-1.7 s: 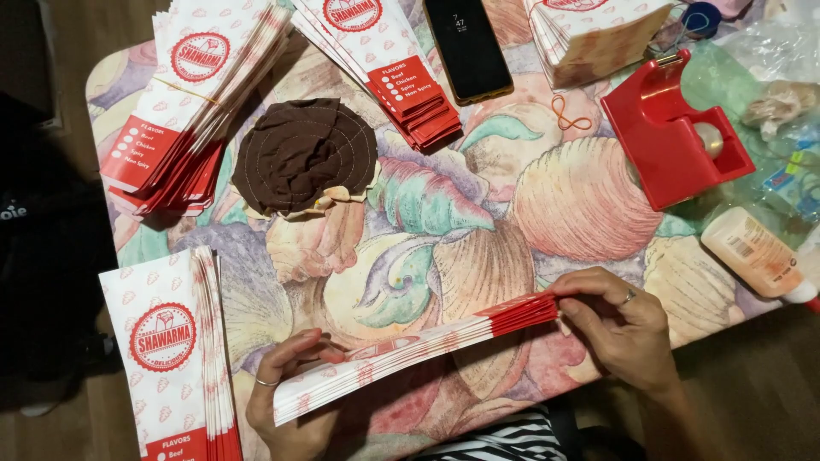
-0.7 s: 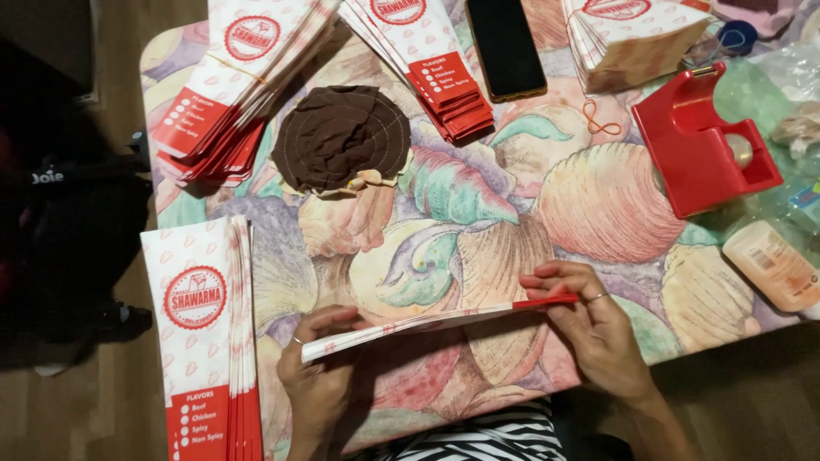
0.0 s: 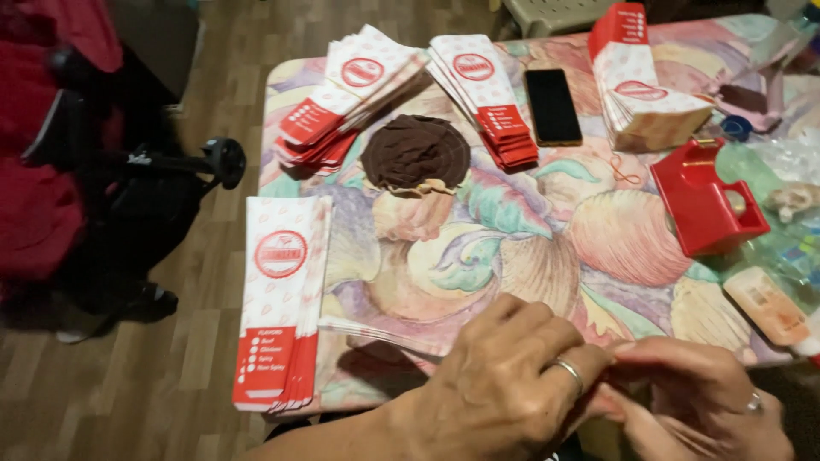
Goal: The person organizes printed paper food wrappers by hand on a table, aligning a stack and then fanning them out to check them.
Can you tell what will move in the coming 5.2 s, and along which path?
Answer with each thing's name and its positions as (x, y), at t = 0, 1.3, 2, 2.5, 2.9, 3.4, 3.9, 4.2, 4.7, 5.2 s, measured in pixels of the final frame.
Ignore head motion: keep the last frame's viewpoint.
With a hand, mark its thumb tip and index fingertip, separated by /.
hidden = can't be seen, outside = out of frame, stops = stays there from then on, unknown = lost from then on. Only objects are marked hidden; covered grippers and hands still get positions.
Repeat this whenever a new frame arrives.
stack of red and white shawarma wrappers: (429, 348) (536, 358) (530, 354) (564, 328) (525, 217) (486, 108) stops
red and white shawarma wrapper: (273, 292) (273, 292) (273, 292) (273, 292) (273, 292) (273, 292) (292, 292) (408, 276) (511, 277) (530, 265)
left hand: (633, 404)/(590, 360) (535, 349)/(535, 331) (516, 312)/(521, 308) (491, 342)/(486, 311) (317, 327)/(243, 289) (309, 337)/(275, 309) (309, 342)/(305, 310) (441, 350)/(431, 305) (490, 367)/(494, 351) (560, 379)/(551, 345)
right hand: (587, 372)/(629, 348) (557, 358)/(538, 336) (619, 328)/(579, 304) (629, 284)/(592, 250) unknown

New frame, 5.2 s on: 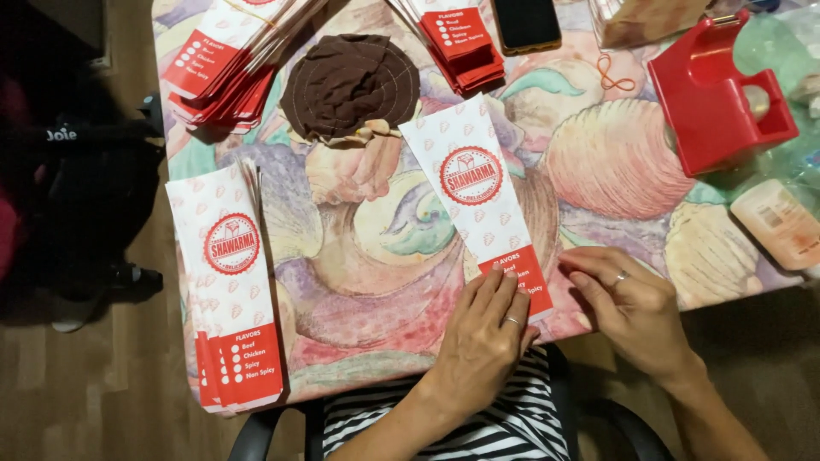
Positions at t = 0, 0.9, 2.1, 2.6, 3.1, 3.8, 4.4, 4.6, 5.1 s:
red and white shawarma wrapper: (483, 211) (501, 205) (512, 206) (513, 206) (505, 213) (634, 192) stops
red and white shawarma wrapper: hidden hidden hidden hidden hidden (231, 268) (475, 249) (479, 252) (499, 215)
left hand: (536, 324)/(524, 290) (547, 325)/(531, 289) (543, 318)/(538, 312) (527, 315)/(537, 302) (485, 319)/(484, 300) (251, 309)/(248, 307) (533, 332)/(506, 278) (538, 403)/(512, 300) (513, 341)/(514, 326)
right hand: (573, 277)/(562, 259) (536, 261)/(547, 243) (563, 317)/(561, 308) (576, 305)/(564, 294) (534, 279)/(561, 262) (680, 243)/(700, 243) (524, 273)/(521, 264) (507, 285)/(519, 261) (536, 245)/(538, 226)

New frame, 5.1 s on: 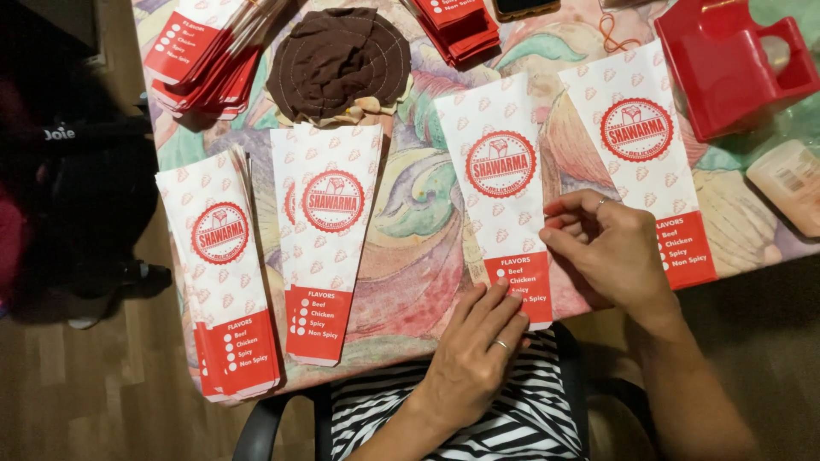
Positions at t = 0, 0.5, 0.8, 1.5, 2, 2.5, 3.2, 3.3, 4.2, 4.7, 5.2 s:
red and white shawarma wrapper: (506, 202) (496, 205) (497, 204) (501, 202) (508, 204) (583, 184) stops
red and white shawarma wrapper: (328, 239) (328, 239) (328, 239) (328, 239) (328, 239) (328, 239) (326, 246) (332, 245) (514, 219) (514, 206) (519, 206)
left hand: (525, 332)/(525, 316) (526, 332)/(524, 321) (523, 331)/(517, 323) (506, 310)/(518, 300) (515, 316)/(521, 281) (387, 309)/(348, 276) (367, 308)/(283, 270) (368, 305)/(292, 270) (553, 346)/(544, 324) (543, 337)/(547, 324) (557, 337)/(549, 325)
right hand: (545, 231)/(548, 211) (544, 334)/(543, 317) (543, 330)/(542, 317) (554, 309)/(551, 305) (536, 279)/(555, 274) (626, 248)/(650, 237) (596, 253)/(608, 252) (564, 267)/(571, 265) (543, 259)/(570, 255) (588, 326)/(589, 310) (580, 338)/(572, 321)

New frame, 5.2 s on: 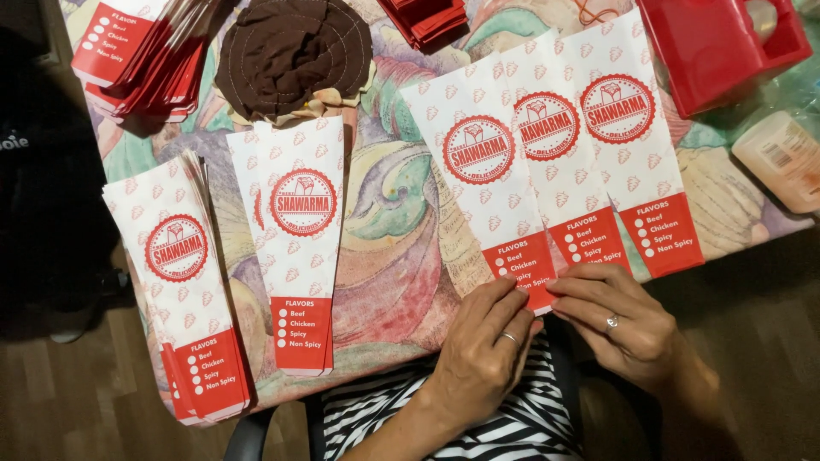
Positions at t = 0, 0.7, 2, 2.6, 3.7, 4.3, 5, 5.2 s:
red and white shawarma wrapper: (493, 188) (500, 185) (509, 179) (509, 163) stops
red and white shawarma wrapper: (302, 242) (302, 242) (302, 242) (296, 238) (454, 176) (453, 176) (447, 180) (447, 179)
left hand: (537, 322)/(529, 309) (540, 294)/(536, 288) (530, 297)/(538, 269) (275, 267)/(233, 243) (340, 205)/(297, 170) (352, 199)/(307, 157) (484, 306)/(479, 290) (483, 306)/(481, 292)
right hand: (562, 321)/(553, 304) (550, 287)/(555, 278) (605, 248)/(637, 227) (402, 271)/(403, 229) (460, 145)/(469, 126) (460, 148)/(471, 123) (511, 303)/(502, 278) (512, 303)/(502, 282)

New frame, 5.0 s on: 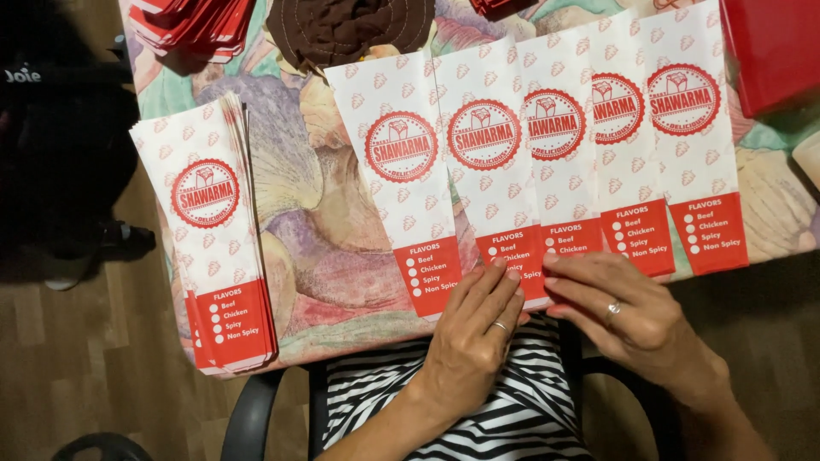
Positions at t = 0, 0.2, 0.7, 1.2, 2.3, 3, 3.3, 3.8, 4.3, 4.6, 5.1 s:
red and white shawarma wrapper: (410, 186) (410, 186) (410, 186) (410, 186) (411, 195) (411, 202) (413, 199) (424, 197) (414, 200) stops
left hand: (526, 310)/(523, 293) (526, 310)/(525, 295) (518, 311)/(518, 298) (521, 293)/(516, 283) (444, 336)/(433, 302) (433, 338)/(426, 329) (428, 320)/(425, 317) (428, 322)/(434, 282) (445, 324)/(443, 282) (451, 322)/(447, 282) (498, 333)/(500, 296)
right hand: (554, 310)/(550, 284) (554, 310)/(548, 288) (549, 311)/(545, 293) (535, 296)/(535, 283) (460, 334)/(447, 300) (459, 333)/(455, 321) (455, 316)/(461, 312) (530, 292)/(523, 278) (608, 285)/(623, 261) (550, 315)/(561, 269) (578, 311)/(624, 254)

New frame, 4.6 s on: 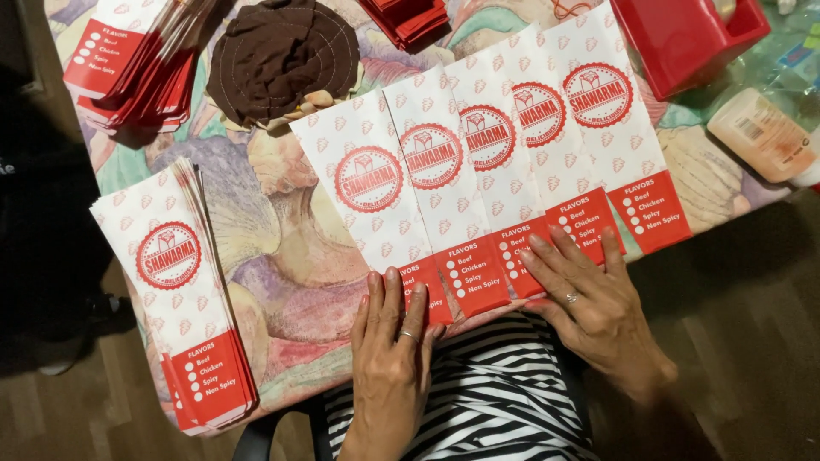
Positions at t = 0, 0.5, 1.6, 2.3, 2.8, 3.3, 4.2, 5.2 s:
red and white shawarma wrapper: (182, 293) (182, 293) (182, 293) (182, 293) (182, 293) (198, 306) (315, 234) (315, 246)
left hand: (434, 327)/(421, 287) (479, 328)/(473, 292) (516, 311)/(533, 273) (525, 315)/(540, 279) (237, 335)/(159, 325) (226, 364)/(210, 344) (362, 371)/(349, 355) (355, 373)/(346, 364)
right hand: (527, 303)/(526, 257) (552, 295)/(581, 233) (553, 290)/(586, 233) (592, 271)/(627, 221) (488, 266)/(493, 242) (286, 352)/(273, 328) (360, 251)/(370, 225) (389, 368)/(377, 351)

